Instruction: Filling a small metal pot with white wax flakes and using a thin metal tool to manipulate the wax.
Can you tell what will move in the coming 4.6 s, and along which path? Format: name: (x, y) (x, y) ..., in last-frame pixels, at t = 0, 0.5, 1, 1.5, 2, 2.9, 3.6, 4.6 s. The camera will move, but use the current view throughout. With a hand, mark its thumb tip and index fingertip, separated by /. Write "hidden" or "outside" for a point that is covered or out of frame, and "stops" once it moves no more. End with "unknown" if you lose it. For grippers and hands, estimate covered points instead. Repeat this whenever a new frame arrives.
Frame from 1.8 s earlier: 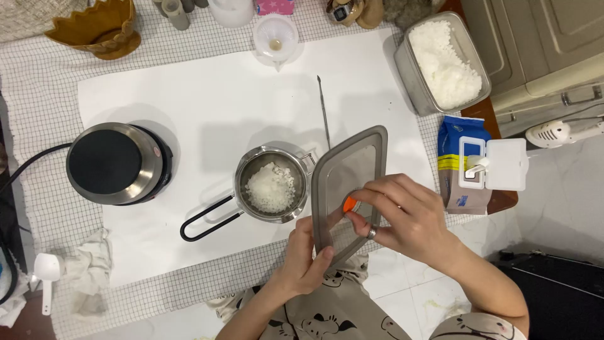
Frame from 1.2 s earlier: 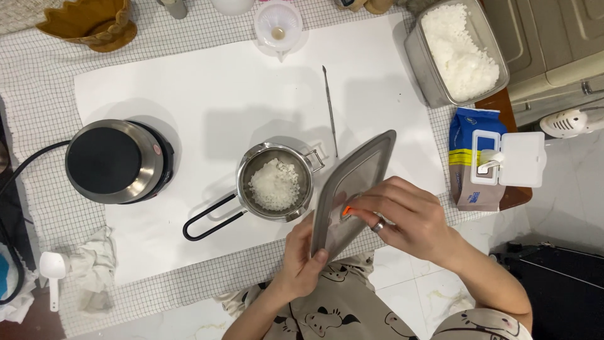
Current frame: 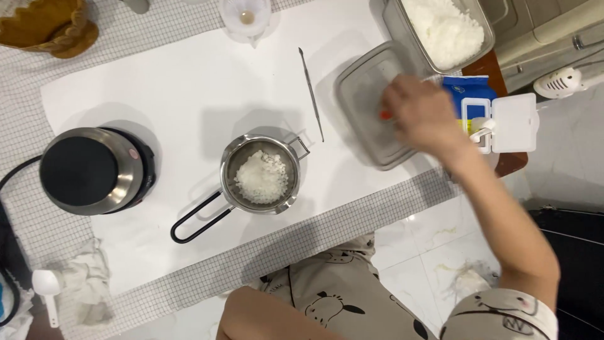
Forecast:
gray container lid with orange button: (382, 108) (359, 119) stops
left hand: (408, 326)/(394, 335) (328, 301)/(331, 310) (172, 266)/(186, 258) (156, 261)/(171, 254) (157, 262)/(173, 256) (159, 263)/(174, 257) (163, 261)/(176, 255) (185, 269)/(202, 266)
right hand: (400, 114)/(392, 103) (449, 13)/(429, 1) outside (407, 7)/outside (430, 34)/(433, 23) (431, 7)/outside (430, 10)/outside (471, 45)/(462, 25)

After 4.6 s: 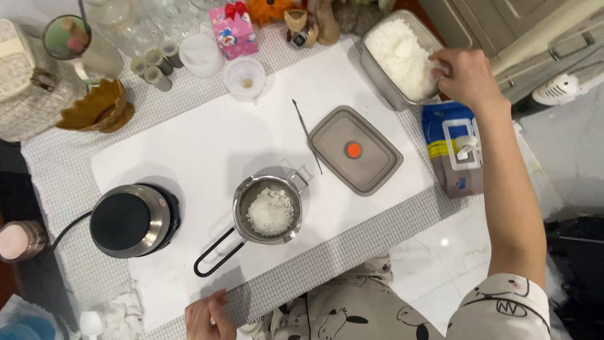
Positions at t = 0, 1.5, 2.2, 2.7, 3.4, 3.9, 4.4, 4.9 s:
gray container lid with orange button: (354, 150) (406, 56) (407, 53) (406, 57) (408, 56) (409, 50) (406, 57) (406, 54)
left hand: (209, 301)/(225, 298) (201, 290)/(217, 282) (203, 284)/(218, 278) (203, 288)/(219, 282) (201, 286)/(218, 281) (202, 287)/(218, 283) (199, 289)/(216, 284) (199, 283)/(215, 279)
right hand: (443, 75)/(432, 59) (381, 82)/(387, 34) (380, 70)/(390, 27) (382, 80)/(403, 37) (384, 80)/(410, 30) (384, 80)/(406, 29) (382, 80)/(402, 37) (387, 72)/(402, 32)

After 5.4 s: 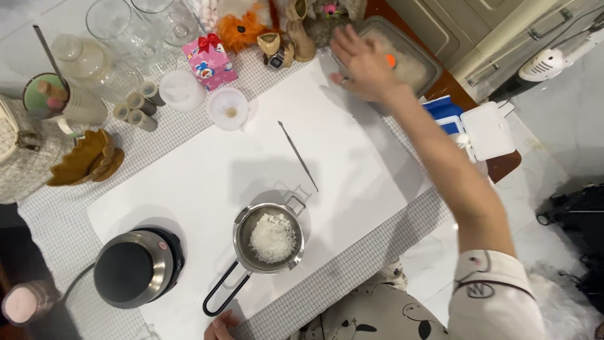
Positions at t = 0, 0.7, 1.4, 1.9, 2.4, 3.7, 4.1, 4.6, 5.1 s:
thin metal tool: (298, 156) (298, 156) (298, 156) (298, 156) (300, 155) (313, 139) (302, 175) (294, 175) (282, 184)
right hand: (338, 73)/(333, 39) (376, 42)/(364, 35) (350, 57)/(367, 14) (345, 56)/(362, 12) (299, 152)/(311, 145) (330, 141)/(327, 135) (314, 186)/(305, 176) (298, 182)/(293, 164) (277, 223)/(272, 200)

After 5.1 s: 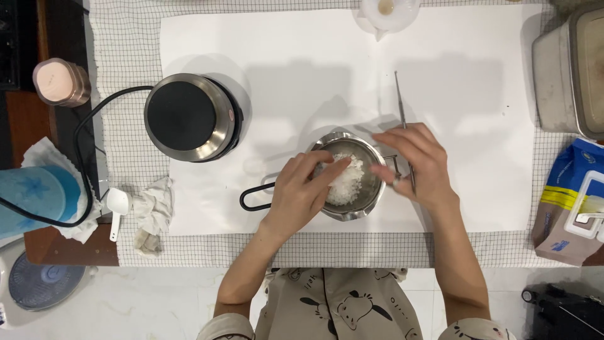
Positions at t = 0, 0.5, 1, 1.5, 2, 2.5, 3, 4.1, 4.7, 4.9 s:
thin metal tool: (405, 130) (398, 136) (444, 90) (393, 116) (377, 130) (448, 102) (448, 122) (423, 128) (412, 149) (394, 147)
small steel pot with black handle: (345, 176) (346, 169) (342, 126) stops
white wax chunk: (335, 175) (343, 169) (347, 136) (339, 133) (355, 119) (364, 113) (346, 121) (319, 125) stops
left hand: (326, 173)/(345, 163) (338, 175)/(355, 168) (349, 131)/(355, 117) (336, 145)/(346, 112) (336, 136)/(346, 118) (366, 128)/(359, 104) (345, 126)/(325, 122) (327, 132)/(333, 118) (320, 132)/(308, 100) (322, 134)/(296, 95)
right hand: (368, 167)/(375, 140) (380, 137)/(390, 162) (423, 91)/(423, 83) (360, 145)/(358, 131) (344, 158)/(340, 149) (437, 116)/(449, 103) (419, 134)/(447, 128) (403, 128)/(412, 124) (375, 139)/(378, 132) (364, 140)/(366, 136)

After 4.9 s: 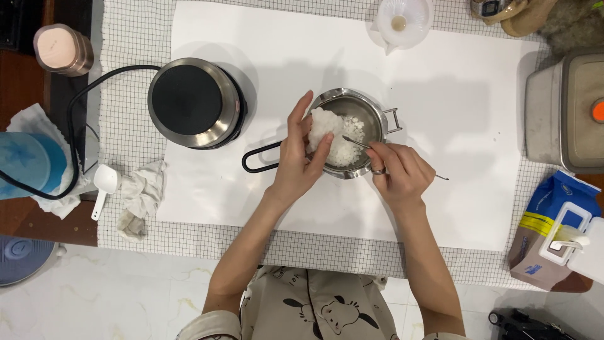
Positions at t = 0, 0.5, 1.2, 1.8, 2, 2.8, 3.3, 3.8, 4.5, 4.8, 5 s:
thin metal tool: (395, 158) (397, 159) (402, 158) (398, 158) (397, 159) (404, 159) (409, 152) (451, 125) (448, 125) (424, 126) (423, 112)
white wax chunk: (325, 127) (333, 133) (333, 132) (334, 133) (334, 134) (328, 128) (332, 132) (356, 119) (359, 119) (363, 118) (363, 111)
left hand: (329, 136)/(311, 95) (335, 148)/(333, 111) (333, 141)/(323, 97) (335, 146)/(333, 113) (335, 146)/(333, 115) (325, 140)/(315, 102) (345, 140)/(340, 129) (376, 144)/(379, 110) (381, 135)/(374, 101) (379, 149)/(379, 106) (366, 133)/(375, 93)
right hand: (369, 148)/(371, 144) (368, 145)/(370, 146) (376, 144)/(376, 144) (370, 144)/(372, 144) (369, 145)/(371, 145) (374, 146)/(379, 146) (383, 135)/(387, 136) (416, 116)/(417, 121) (384, 137)/(408, 114) (373, 126)/(384, 124) (382, 110)/(388, 113)

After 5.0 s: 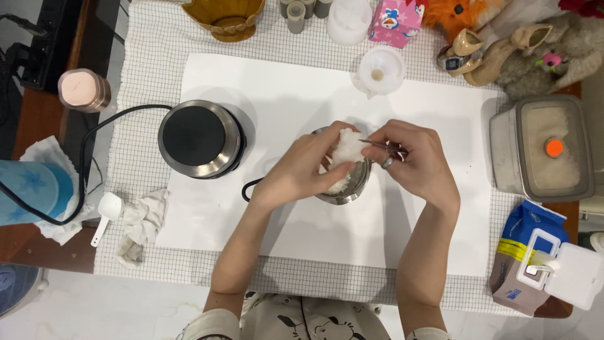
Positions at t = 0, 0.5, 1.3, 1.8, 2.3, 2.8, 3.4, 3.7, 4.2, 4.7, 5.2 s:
thin metal tool: (396, 148) (397, 157) (387, 167) (380, 167) (388, 168) (422, 170) (415, 161) (405, 160) (381, 164) (382, 161) (400, 150)
white wax chunk: (347, 147) (349, 134) (331, 129) (344, 141) (319, 135) (321, 126) (352, 165) (341, 168) (334, 180) (335, 174) (330, 143)
left hand: (350, 165)/(356, 133) (339, 144)/(352, 141) (321, 135)/(330, 140) (342, 145)/(341, 154) (320, 133)/(315, 150) (328, 148)/(332, 104) (360, 168)/(369, 163) (348, 191)/(345, 168) (357, 209)/(357, 169) (344, 176)/(341, 173) (332, 157)/(349, 118)
right hand: (363, 146)/(368, 149) (362, 148)/(366, 153) (355, 177)/(353, 150) (340, 154)/(361, 169) (363, 179)/(362, 183) (379, 164)/(372, 155) (362, 169)/(375, 148) (367, 161)/(370, 153) (346, 177)/(344, 170) (348, 168)/(344, 171) (362, 160)/(369, 154)

